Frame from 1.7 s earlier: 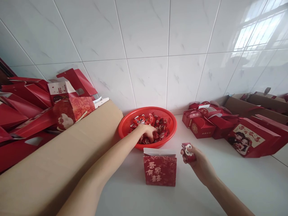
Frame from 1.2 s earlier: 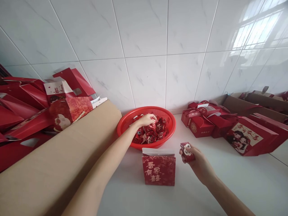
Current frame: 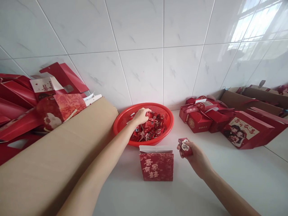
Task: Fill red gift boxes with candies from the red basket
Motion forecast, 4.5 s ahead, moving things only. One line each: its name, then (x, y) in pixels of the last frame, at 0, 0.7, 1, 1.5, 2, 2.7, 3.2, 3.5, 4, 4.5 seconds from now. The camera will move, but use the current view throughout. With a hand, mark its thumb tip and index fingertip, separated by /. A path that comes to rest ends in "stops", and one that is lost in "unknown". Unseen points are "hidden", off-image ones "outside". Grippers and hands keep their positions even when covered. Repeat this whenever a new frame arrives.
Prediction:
handful of red wrapped candies: (185, 147) (185, 147) (185, 148) (184, 147) (167, 118) (163, 109) stops
left hand: (146, 117)/(151, 112) (149, 128)/(153, 124) (150, 115)/(153, 118) (153, 112)/(151, 117) (155, 107)/(154, 112) (155, 114)/(157, 116) (151, 139)/(157, 130) (154, 137)/(154, 133) (154, 136)/(157, 133) (152, 115)/(153, 117)
right hand: (184, 141)/(181, 143) (183, 141)/(180, 144) (183, 142)/(181, 144) (183, 143)/(179, 144) (166, 112)/(167, 115) (164, 106)/(166, 106) stops

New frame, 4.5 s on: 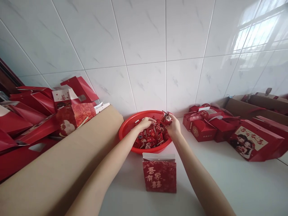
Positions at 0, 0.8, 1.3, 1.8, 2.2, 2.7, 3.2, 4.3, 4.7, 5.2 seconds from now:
handful of red wrapped candies: (167, 119) (167, 119) (166, 119) (162, 120) (163, 120) (164, 120) (165, 120) (157, 117) (166, 122) (161, 143)
left hand: (156, 122)/(156, 124) (151, 142)/(157, 139) (153, 115)/(151, 122) (156, 116)/(153, 123) (149, 149)/(154, 141) (153, 138)/(157, 129) (152, 129)/(152, 118) (150, 121)/(147, 113) (149, 138)/(150, 138) (157, 159)/(161, 153)
right hand: (167, 113)/(168, 114) (167, 115)/(168, 114) (167, 114)/(168, 116) (158, 117)/(161, 118) (160, 116)/(163, 117) (161, 116)/(164, 117) (163, 115)/(166, 116) (158, 115)/(158, 115) (168, 123)/(169, 117) (162, 154)/(161, 145)

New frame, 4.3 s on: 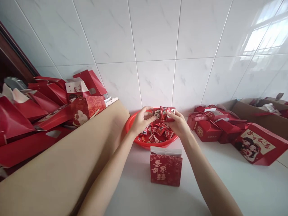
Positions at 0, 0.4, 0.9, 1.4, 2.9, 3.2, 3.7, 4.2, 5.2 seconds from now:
red floral gift box with calligraphy: (166, 168) (166, 168) (166, 168) (166, 169) (164, 166) (164, 167) (163, 167) (162, 161) (162, 142)
handful of red wrapped candies: (165, 114) (177, 117) (171, 137) (167, 146) (163, 151) (162, 153) hidden hidden hidden
left hand: (158, 117)/(155, 110) (159, 132)/(159, 132) (164, 153)/(168, 148) (158, 163)/(163, 153) (155, 160)/(166, 143) (154, 161)/(168, 143) (154, 158)/(166, 143) (157, 149)/(164, 143) (152, 131)/(153, 118)
right hand: (167, 112)/(167, 112) (180, 118)/(180, 113) (172, 147)/(171, 139) (168, 154)/(166, 150) (173, 147)/(166, 156) (175, 151)/(170, 159) (173, 150)/(168, 157) (172, 147)/(166, 128) (169, 133)/(164, 129)

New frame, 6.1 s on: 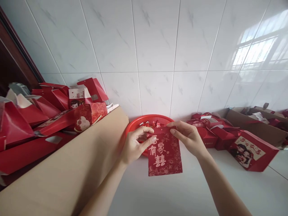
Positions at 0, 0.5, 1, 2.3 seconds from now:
red floral gift box with calligraphy: (165, 151) (165, 149) (164, 148) (209, 148)
left hand: (155, 137)/(153, 134) (157, 138)/(155, 132) (154, 132)/(156, 136) (177, 152)/(179, 147)
right hand: (171, 129)/(168, 128) (168, 130)/(165, 130) (168, 130)/(165, 131) (220, 141)/(219, 141)

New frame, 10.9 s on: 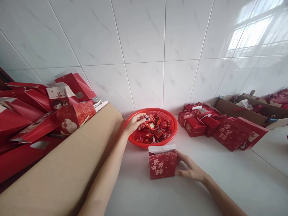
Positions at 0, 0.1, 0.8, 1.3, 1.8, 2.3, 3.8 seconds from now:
handful of red wrapped candies: (148, 118) (151, 119) (182, 134) (184, 135) (180, 136) (182, 131) (180, 134)
left hand: (146, 119)/(146, 115) (149, 120)/(149, 115) (151, 129)/(154, 128) (150, 127)/(149, 130) (159, 117)/(157, 119) (161, 129)/(163, 129) (175, 127)/(174, 130)
right hand: (175, 171)/(168, 157) (184, 151)/(177, 148) (183, 129)/(184, 131) (183, 131)/(180, 132) (181, 133)/(177, 131) (185, 131)/(182, 129) (180, 134)/(179, 129)

